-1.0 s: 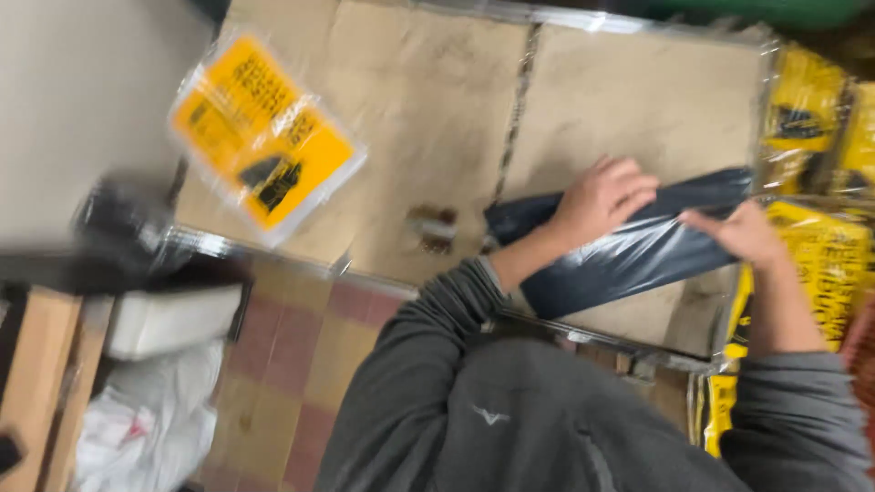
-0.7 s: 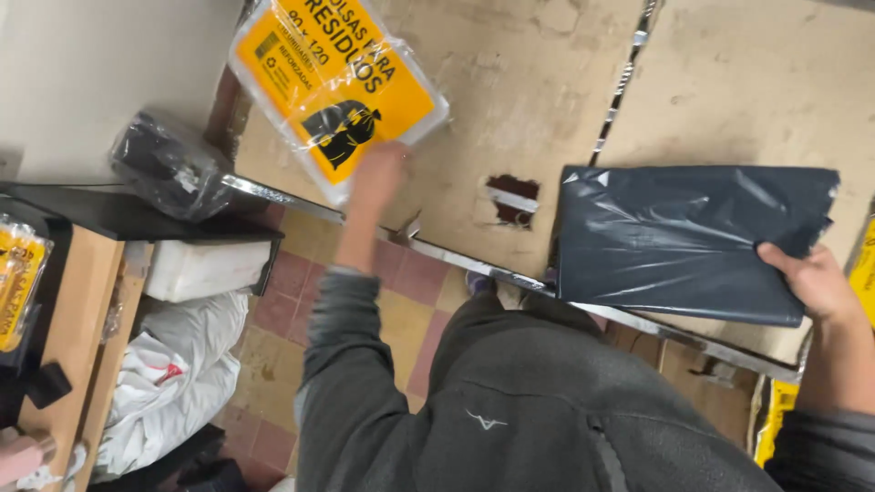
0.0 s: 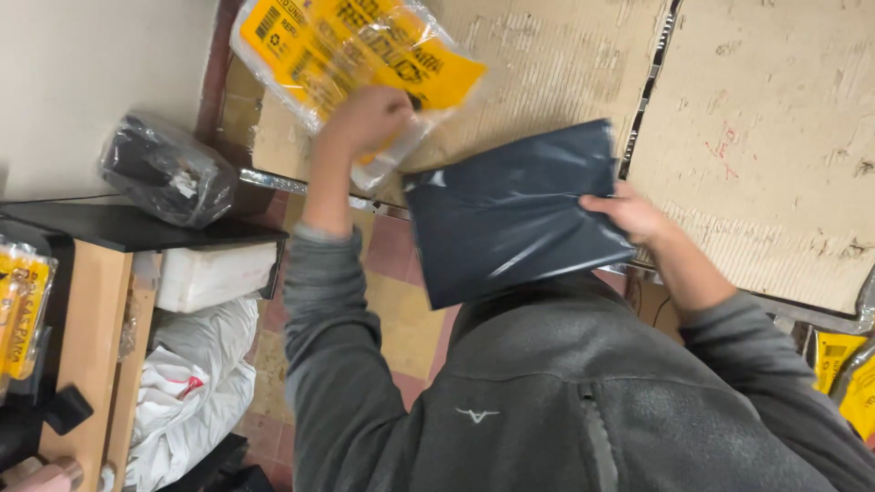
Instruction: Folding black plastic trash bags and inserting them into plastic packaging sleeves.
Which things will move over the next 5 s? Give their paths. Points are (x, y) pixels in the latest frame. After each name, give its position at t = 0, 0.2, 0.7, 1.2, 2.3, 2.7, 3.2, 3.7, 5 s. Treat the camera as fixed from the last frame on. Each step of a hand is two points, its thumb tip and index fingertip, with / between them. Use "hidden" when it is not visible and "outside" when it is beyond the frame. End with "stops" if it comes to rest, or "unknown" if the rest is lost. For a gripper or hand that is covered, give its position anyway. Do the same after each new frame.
folded black trash bag: (517, 212) (519, 196) (789, 182) outside (767, 262) (771, 274) (721, 238) (696, 239) outside
yellow printed packaging sleeve: (390, 61) (464, 129) (824, 87) (812, 86) (790, 94) stops
left hand: (407, 113)/(407, 113) (502, 212)/(493, 200) (712, 202)/(727, 191) (750, 167)/(751, 152) (679, 155)/(672, 153) (683, 162)/(670, 163) (665, 151)/(662, 147) (653, 153)/(641, 157) (863, 261)/(870, 271)
right hand: (582, 202)/(576, 196) (548, 180)/(543, 170) (799, 192)/(798, 184) outside (816, 319)/(812, 311) (825, 326)/(825, 319) (783, 322)/(762, 332) (828, 200)/(828, 202) outside

